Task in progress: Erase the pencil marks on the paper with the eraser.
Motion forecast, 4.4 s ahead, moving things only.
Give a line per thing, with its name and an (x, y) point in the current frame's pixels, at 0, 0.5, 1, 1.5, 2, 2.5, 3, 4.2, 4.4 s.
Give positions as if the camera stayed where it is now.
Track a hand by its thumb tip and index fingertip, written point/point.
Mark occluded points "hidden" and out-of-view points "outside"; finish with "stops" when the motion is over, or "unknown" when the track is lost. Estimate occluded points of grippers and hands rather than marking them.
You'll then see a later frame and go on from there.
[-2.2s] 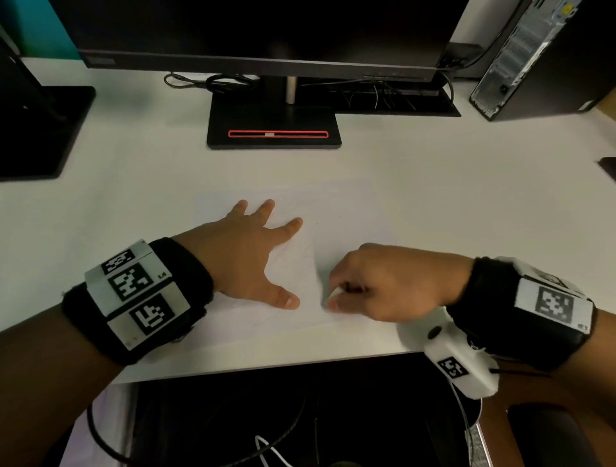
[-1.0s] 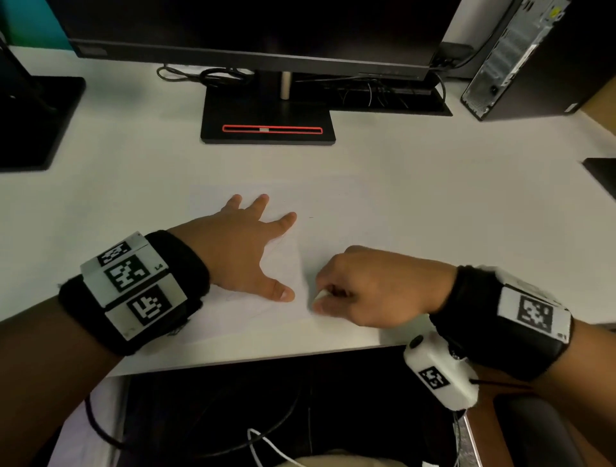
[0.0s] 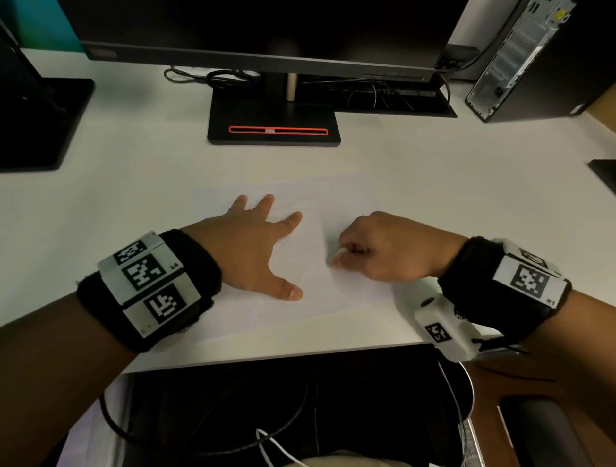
small white eraser: (338, 254) (350, 253) (379, 228) (381, 212) (352, 232) (348, 249) (389, 181) (371, 151) (327, 204)
left hand: (300, 298)/(298, 212) (302, 299)/(298, 213) (292, 321)/(297, 215) (304, 284)/(297, 220) (289, 239)/(301, 219) (292, 233)/(303, 220) (293, 232)/(302, 220) (293, 235)/(302, 220) (292, 238)/(302, 220)
right hand: (329, 259)/(362, 265) (346, 258)/(378, 266) (376, 228)/(376, 243) (380, 207)/(380, 221) (350, 230)/(355, 243) (347, 243)/(350, 258) (387, 182)/(383, 192) (368, 151)/(361, 161) (326, 195)/(324, 214)

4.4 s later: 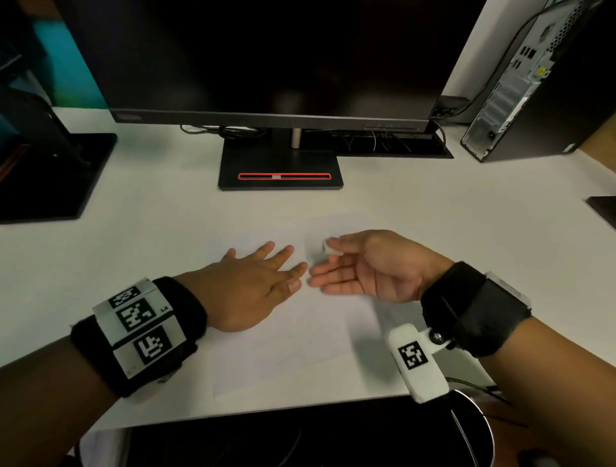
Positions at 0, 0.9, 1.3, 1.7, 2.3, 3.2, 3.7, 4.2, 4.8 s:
small white eraser: (331, 248) (354, 214) (394, 203) (379, 204) (422, 245) (420, 275) (405, 194) (330, 310) (326, 332)
left hand: (297, 283)/(306, 263) (293, 343)/(309, 267) (290, 345)/(310, 269) (284, 352)/(309, 274) (284, 353)/(308, 275) (278, 359)/(304, 278) (278, 358)/(302, 276) (278, 380)/(300, 278) (278, 382)/(300, 279)
right hand: (330, 239)/(328, 258) (355, 214)/(347, 227) (392, 201)/(387, 212) (379, 203)/(373, 215) (422, 242)/(419, 259) (416, 273)/(411, 287) (402, 193)/(395, 200) (326, 314)/(355, 325) (323, 330)/(351, 340)

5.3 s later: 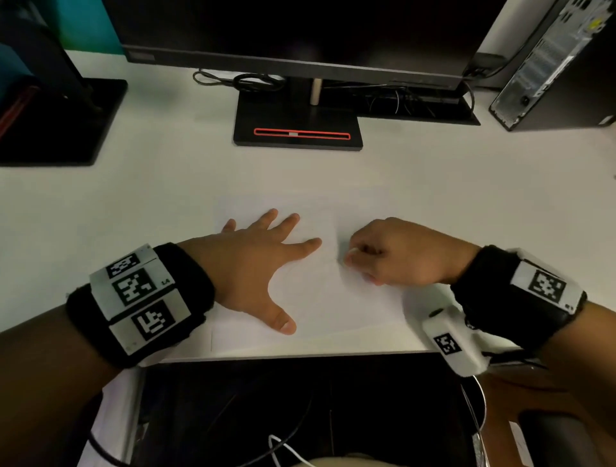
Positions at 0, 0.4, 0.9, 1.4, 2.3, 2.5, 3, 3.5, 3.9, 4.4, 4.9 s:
small white eraser: (349, 255) (345, 260) (347, 241) (339, 241) (332, 241) (329, 244) (322, 252) (345, 224) (332, 245) (342, 210) (338, 213)
left hand: (293, 333)/(317, 236) (295, 326)/(321, 241) (300, 318)/(323, 239) (300, 320)/(322, 240) (300, 320)/(302, 224) (300, 320)/(302, 224) (301, 320)/(302, 224) (300, 321)/(303, 225) (300, 322)/(303, 224) (301, 320)/(304, 224) (299, 322)/(297, 235)
right hand: (344, 254)/(369, 272) (344, 258)/(370, 273) (345, 244)/(368, 259) (340, 241)/(364, 256) (328, 242)/(355, 253) (325, 244)/(354, 256) (318, 249)/(348, 260) (343, 223)/(368, 239) (333, 243)/(358, 256) (341, 210)/(358, 226) (339, 214)/(355, 229)

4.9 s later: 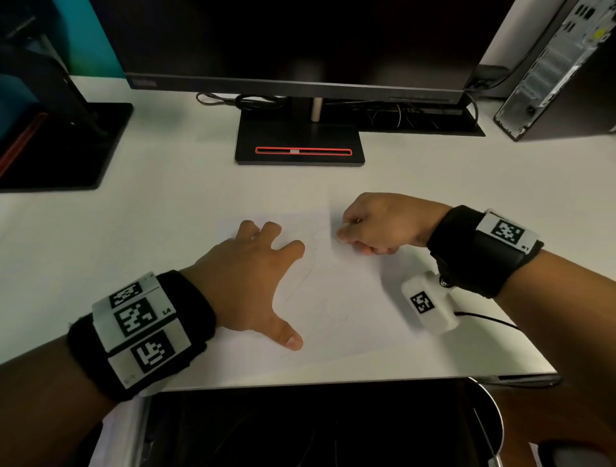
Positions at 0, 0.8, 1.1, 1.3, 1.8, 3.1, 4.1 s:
small white eraser: (341, 232) (329, 220) (328, 221) (327, 222) (321, 222) (312, 223) (324, 228)
right hand: (341, 232)/(359, 247) (329, 223)/(347, 235) (329, 223)/(347, 236) (329, 225)/(345, 237) (320, 227)/(336, 239) (311, 226)/(331, 237) (322, 229)/(347, 242)

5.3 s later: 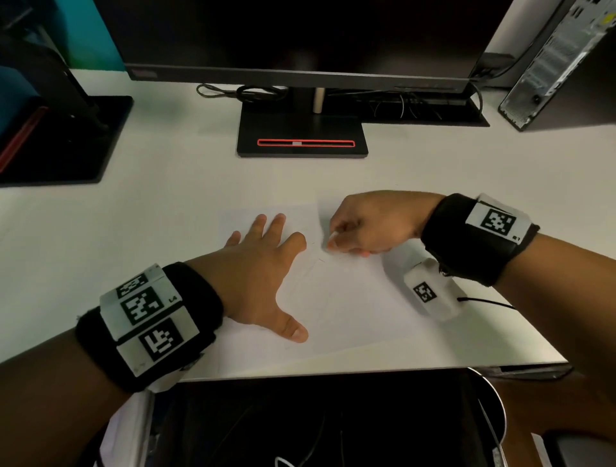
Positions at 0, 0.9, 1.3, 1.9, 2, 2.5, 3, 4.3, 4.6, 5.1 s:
small white eraser: (331, 240) (317, 233) (312, 235) (303, 226) (307, 221) (343, 197) (389, 216) (459, 187) (418, 243) (356, 306)
white sheet of paper: (317, 280) (317, 280) (317, 280) (317, 280) (317, 280) (320, 279) (325, 282) (332, 289) (332, 292) (336, 278)
left hand: (306, 341)/(303, 243) (305, 341)/(302, 244) (306, 340)/(299, 244) (306, 340)/(300, 242) (306, 340)/(300, 242) (282, 339)/(301, 236) (281, 341)/(303, 216) (279, 354)/(291, 225) (278, 355)/(301, 230) (292, 346)/(316, 240)
right hand: (327, 245)/(354, 253) (311, 233)/(339, 242) (309, 235)/(338, 247) (302, 220)/(329, 234) (302, 214)/(330, 228) (340, 197)/(349, 217) (386, 220)/(377, 232) (451, 187)/(446, 190) (418, 241)/(406, 258) (355, 300)/(383, 316)

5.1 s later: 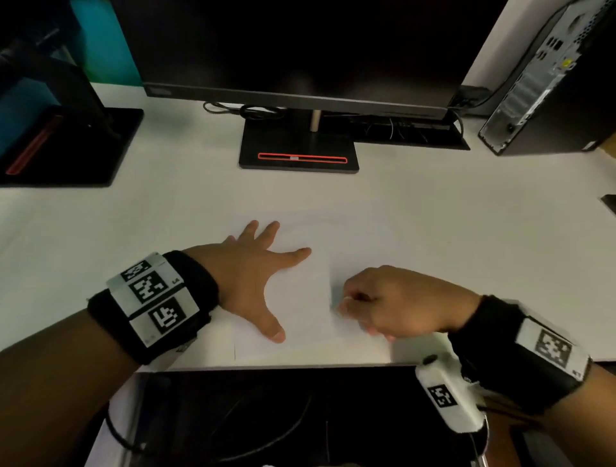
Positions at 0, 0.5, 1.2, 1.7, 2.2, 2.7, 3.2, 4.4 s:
small white eraser: (343, 304) (333, 319) (338, 289) (327, 304) (329, 288) (328, 277) (325, 267) (314, 253)
left hand: (284, 339)/(308, 244) (278, 350)/(310, 247) (279, 349)/(309, 246) (279, 350)/(308, 246) (280, 349)/(309, 246) (279, 350)/(308, 247) (281, 350)/(308, 246) (276, 351)/(287, 235)
right hand: (342, 298)/(367, 314) (333, 311)/(359, 325) (334, 291)/(360, 305) (322, 304)/(350, 316) (325, 290)/(351, 301) (322, 281)/(351, 291) (321, 269)/(346, 279) (311, 251)/(338, 262)

